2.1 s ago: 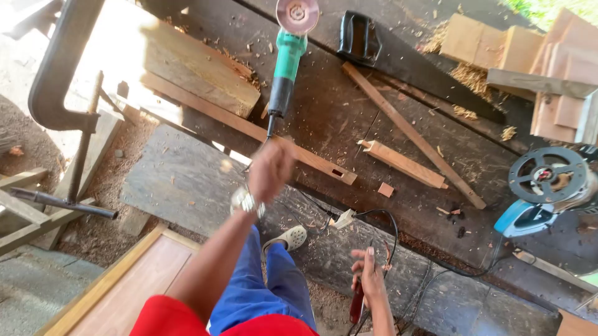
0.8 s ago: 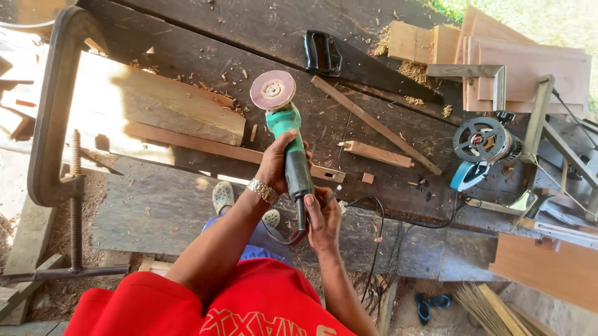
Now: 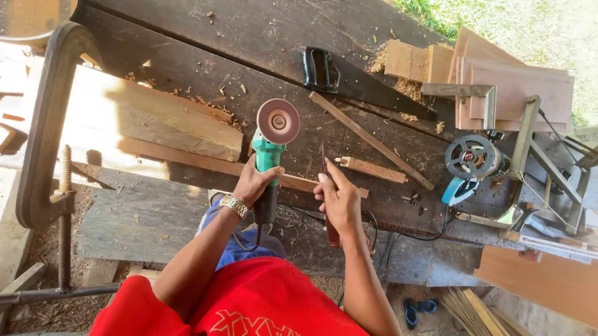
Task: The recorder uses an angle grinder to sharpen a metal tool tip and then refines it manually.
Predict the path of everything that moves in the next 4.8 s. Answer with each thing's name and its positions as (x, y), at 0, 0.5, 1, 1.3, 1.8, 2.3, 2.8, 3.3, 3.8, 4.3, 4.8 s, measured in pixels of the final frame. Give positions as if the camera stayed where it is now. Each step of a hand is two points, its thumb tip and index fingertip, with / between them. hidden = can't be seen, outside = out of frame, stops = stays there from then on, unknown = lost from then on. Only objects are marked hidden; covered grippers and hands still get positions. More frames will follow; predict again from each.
chisel with red-brown handle: (329, 201) (308, 163) (304, 155) stops
left hand: (282, 169)/(274, 159) (281, 155)/(271, 145) stops
right hand: (323, 175)/(325, 158) (302, 144)/(305, 128) (297, 137)/(299, 124) stops

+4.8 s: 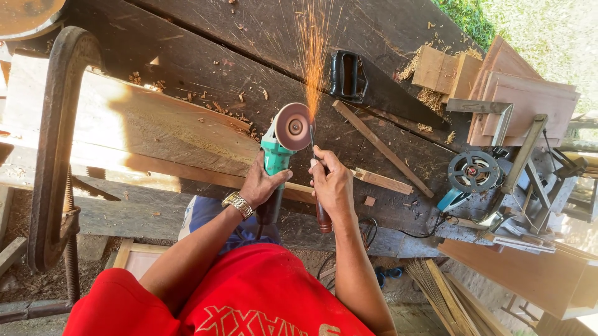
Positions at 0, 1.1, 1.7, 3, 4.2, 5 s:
chisel with red-brown handle: (320, 185) (320, 187) (322, 190) (333, 210) (325, 183) (326, 182)
right hand: (314, 163)/(314, 147) (314, 166)/(313, 151) (316, 169)/(315, 155) (342, 195)/(337, 187) (316, 158)/(317, 145) (316, 158)/(317, 146)

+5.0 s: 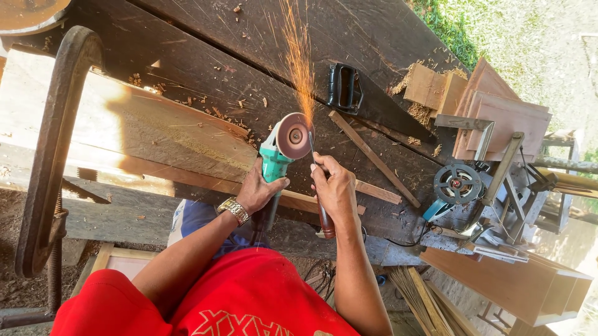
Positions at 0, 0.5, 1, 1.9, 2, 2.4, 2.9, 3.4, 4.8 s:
chisel with red-brown handle: (321, 189) (322, 190) (321, 190) (319, 193) (320, 193) (319, 194) (322, 192) (329, 200) (322, 190)
right hand: (312, 166)/(313, 154) (312, 168)/(313, 155) (312, 168)/(312, 155) (311, 169)/(311, 158) (312, 170)/(312, 157) (312, 172)/(311, 159) (324, 172)/(322, 160) (335, 182)/(330, 171) (314, 165)/(316, 153)

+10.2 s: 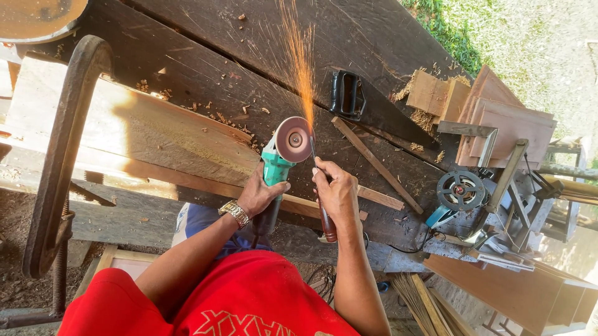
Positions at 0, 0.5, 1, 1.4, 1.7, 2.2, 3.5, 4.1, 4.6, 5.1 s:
green angle grinder: (276, 170) (275, 170) (275, 169) (275, 168) (272, 169) (286, 134) (327, 132) (315, 113) (305, 109) (346, 101)
chisel with red-brown handle: (323, 193) (323, 194) (324, 195) (325, 197) (328, 208) (320, 226) (344, 217) (357, 228) (365, 227) (357, 229)
left hand: (288, 185)/(277, 169) (289, 184)/(277, 168) (288, 184)/(278, 167) (287, 184)/(278, 168) (285, 184)/(276, 169) (300, 145)/(294, 140) (329, 138)/(328, 144) (320, 121)/(306, 111) (314, 114)/(287, 102) (323, 150)/(299, 127)
right hand: (314, 170)/(315, 158) (314, 171)/(315, 159) (315, 172)/(315, 160) (318, 175)/(318, 162) (335, 197)/(328, 193) (308, 211)/(307, 196) (331, 204)/(331, 188) (362, 205)/(345, 208) (372, 206)/(365, 206) (365, 210)/(357, 209)

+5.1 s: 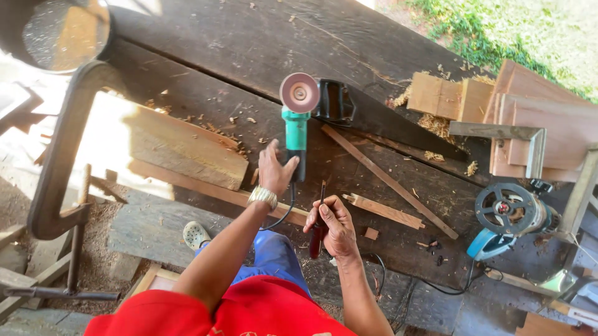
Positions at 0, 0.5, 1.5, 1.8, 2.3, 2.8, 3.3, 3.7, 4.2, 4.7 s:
chisel with red-brown handle: (318, 225) (261, 256) (111, 298) (84, 297) (16, 274) (78, 53) (69, 72) (46, 127) (62, 135) (64, 139)
left hand: (298, 158)/(275, 141) (235, 234)/(236, 221) (90, 281)/(96, 276) (68, 298)/(72, 308) outside/(5, 287) outside/(0, 225) outside/(3, 148) (6, 139)/(27, 126) (11, 143)/(35, 132) (19, 144)/(32, 144)
right hand: (324, 206)/(317, 205) (261, 234)/(257, 235) (107, 270)/(100, 269) (77, 269)/(75, 262) (2, 246)/(11, 237) (73, 51)/(73, 42) (62, 63)/(68, 46) (47, 106)/(57, 93) (66, 113)/(80, 103) (67, 117)/(83, 108)

